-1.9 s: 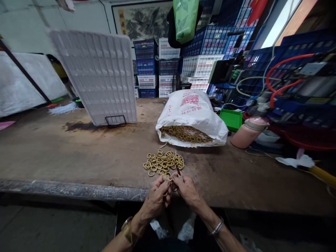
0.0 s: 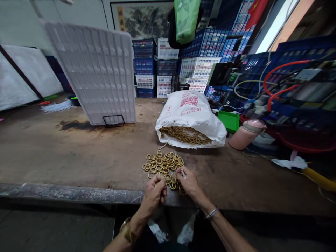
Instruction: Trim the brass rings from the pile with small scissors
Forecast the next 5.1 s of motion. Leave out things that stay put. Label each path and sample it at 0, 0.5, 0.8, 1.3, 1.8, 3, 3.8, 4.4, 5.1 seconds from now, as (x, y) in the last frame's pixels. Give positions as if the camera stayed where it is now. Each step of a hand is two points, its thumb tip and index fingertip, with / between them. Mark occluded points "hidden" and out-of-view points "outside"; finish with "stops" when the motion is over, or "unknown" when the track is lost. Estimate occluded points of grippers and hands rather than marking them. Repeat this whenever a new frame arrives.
small scissors: (183, 172) (184, 168) (184, 165) (181, 170) (180, 169) (176, 168) stops
bunch of brass rings: (164, 183) (174, 178) (174, 178) (172, 176) (171, 176) (167, 174) stops
left hand: (166, 179)/(165, 184) (174, 178)/(178, 174) (173, 177)/(177, 176) (170, 174)/(172, 176) (171, 173)/(171, 177) (165, 170)/(165, 173) (165, 171)/(164, 175) stops
right hand: (177, 173)/(177, 175) (176, 171)/(175, 171) (176, 171)/(176, 172) (173, 169)/(176, 175) (173, 168)/(175, 174) (169, 170)/(170, 179) (168, 169)/(170, 177) stops

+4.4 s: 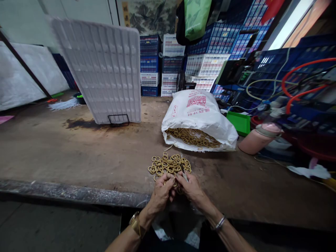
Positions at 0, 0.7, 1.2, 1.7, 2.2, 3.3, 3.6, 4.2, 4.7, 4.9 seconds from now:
small scissors: (184, 174) (185, 175) (184, 172) (179, 179) (199, 182) (185, 178) (185, 182) (187, 178) (180, 186) (200, 183)
bunch of brass rings: (175, 183) (175, 182) (175, 182) (175, 185) (161, 188) (171, 188) (171, 188) (175, 186) (175, 188) (178, 219)
left hand: (175, 178)/(175, 182) (173, 177)/(173, 181) (173, 179)/(173, 181) (174, 180)/(172, 183) (165, 177)/(165, 179) (177, 186)/(179, 186) (177, 186)/(180, 189) (175, 185)/(175, 189) (175, 188)/(173, 192) (184, 223)/(181, 225)
right hand: (176, 174)/(177, 180) (177, 174)/(177, 179) (177, 173)/(176, 177) (184, 185)/(179, 183) (195, 183)/(197, 188) (177, 186)/(179, 186) (177, 181)/(179, 189) (179, 180)/(179, 187) (187, 191)/(181, 189) (200, 187)/(199, 190)

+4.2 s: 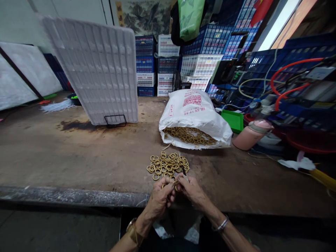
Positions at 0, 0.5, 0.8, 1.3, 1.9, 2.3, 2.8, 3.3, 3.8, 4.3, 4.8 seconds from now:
small scissors: (185, 175) (178, 184) (198, 180) (191, 192) (188, 188) (189, 189) (189, 187) (195, 187) (196, 187) (188, 191) (186, 183)
bunch of brass rings: (174, 184) (174, 186) (177, 216) hidden hidden hidden hidden hidden hidden hidden hidden
bunch of brass rings: hidden hidden hidden hidden hidden hidden (181, 190) (186, 189) (187, 195) (186, 195) (178, 200)
left hand: (174, 183)/(173, 186) (174, 185)/(172, 190) (184, 219)/(181, 221) unknown
right hand: (178, 177)/(178, 185) (186, 189)/(180, 186) (198, 184)/(197, 187) (191, 195)/(190, 191) (192, 192)/(187, 184) (193, 192)/(187, 186) (193, 191)/(188, 186) (189, 187)/(188, 191) (190, 188)/(188, 193) (196, 198)/(188, 194) (187, 186)/(186, 183)

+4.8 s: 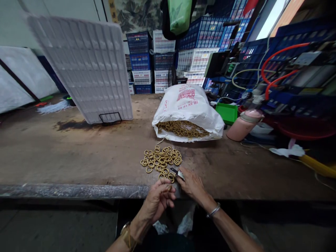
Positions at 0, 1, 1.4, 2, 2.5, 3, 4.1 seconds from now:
small scissors: (178, 174) (179, 181) (179, 181) (182, 173) (171, 175) (178, 175) (179, 177)
bunch of brass rings: (166, 189) (170, 182) (171, 182) (171, 188) (155, 192) (170, 181) (169, 184)
left hand: (169, 185)/(169, 184) (169, 183)/(171, 191) (168, 181)/(170, 188) (169, 186)/(171, 194) (157, 178)/(160, 181) (168, 183)/(170, 178) (166, 182)/(169, 191)
right hand: (179, 177)/(178, 174) (172, 180)/(175, 186) (176, 182)/(174, 186) (184, 178)/(180, 178) (174, 179)/(172, 178) (172, 180)/(174, 183) (172, 179)/(173, 185)

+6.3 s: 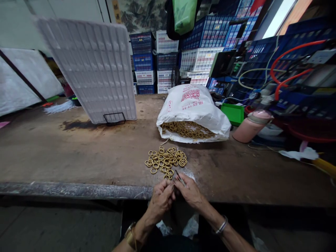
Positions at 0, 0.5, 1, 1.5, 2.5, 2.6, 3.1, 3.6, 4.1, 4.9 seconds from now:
small scissors: (180, 179) (177, 186) (179, 173) (172, 169) (177, 172) (176, 173) (178, 172) (179, 174) (174, 181) (171, 168)
bunch of brass rings: (172, 183) (170, 184) (169, 186) (158, 194) (168, 177) (168, 177) (169, 180) (169, 179) (169, 180) (153, 189)
left hand: (174, 184)/(175, 193) (172, 181)/(171, 188) (167, 185)/(168, 191) (160, 180)/(162, 184) (170, 178)/(170, 185) (170, 178)/(170, 185) (168, 179)/(171, 183) (171, 180)/(171, 186) (170, 180)/(169, 189) (156, 176)/(158, 179)
right hand: (174, 179)/(175, 184) (182, 192)/(177, 191) (184, 179)/(180, 177) (173, 171)/(172, 171) (171, 174)/(173, 179) (171, 174)/(173, 179) (172, 173)/(172, 177) (173, 172)/(173, 179) (180, 188)/(173, 185) (174, 172)/(173, 170)

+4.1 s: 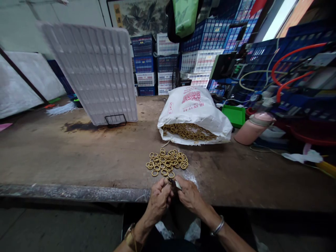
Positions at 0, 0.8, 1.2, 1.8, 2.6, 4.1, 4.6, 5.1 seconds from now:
small scissors: (176, 183) (172, 170) (182, 171) (181, 174) (181, 172) (174, 172) stops
bunch of brass rings: (170, 183) (155, 192) (166, 181) (170, 177) (171, 177) (150, 187) (165, 177) (165, 178)
left hand: (172, 183)/(171, 192) (157, 179)/(159, 182) (167, 177)/(167, 176) (172, 174)/(171, 180) (168, 175)/(169, 181) (152, 175)/(153, 177) (165, 174)/(165, 180) (165, 176)/(165, 181)
right hand: (182, 191)/(174, 187) (176, 174)/(174, 173) (178, 175)/(178, 175) (172, 174)/(176, 180) (174, 173)/(174, 179) (178, 175)/(175, 172) (169, 174)/(169, 177) (167, 173)/(170, 178)

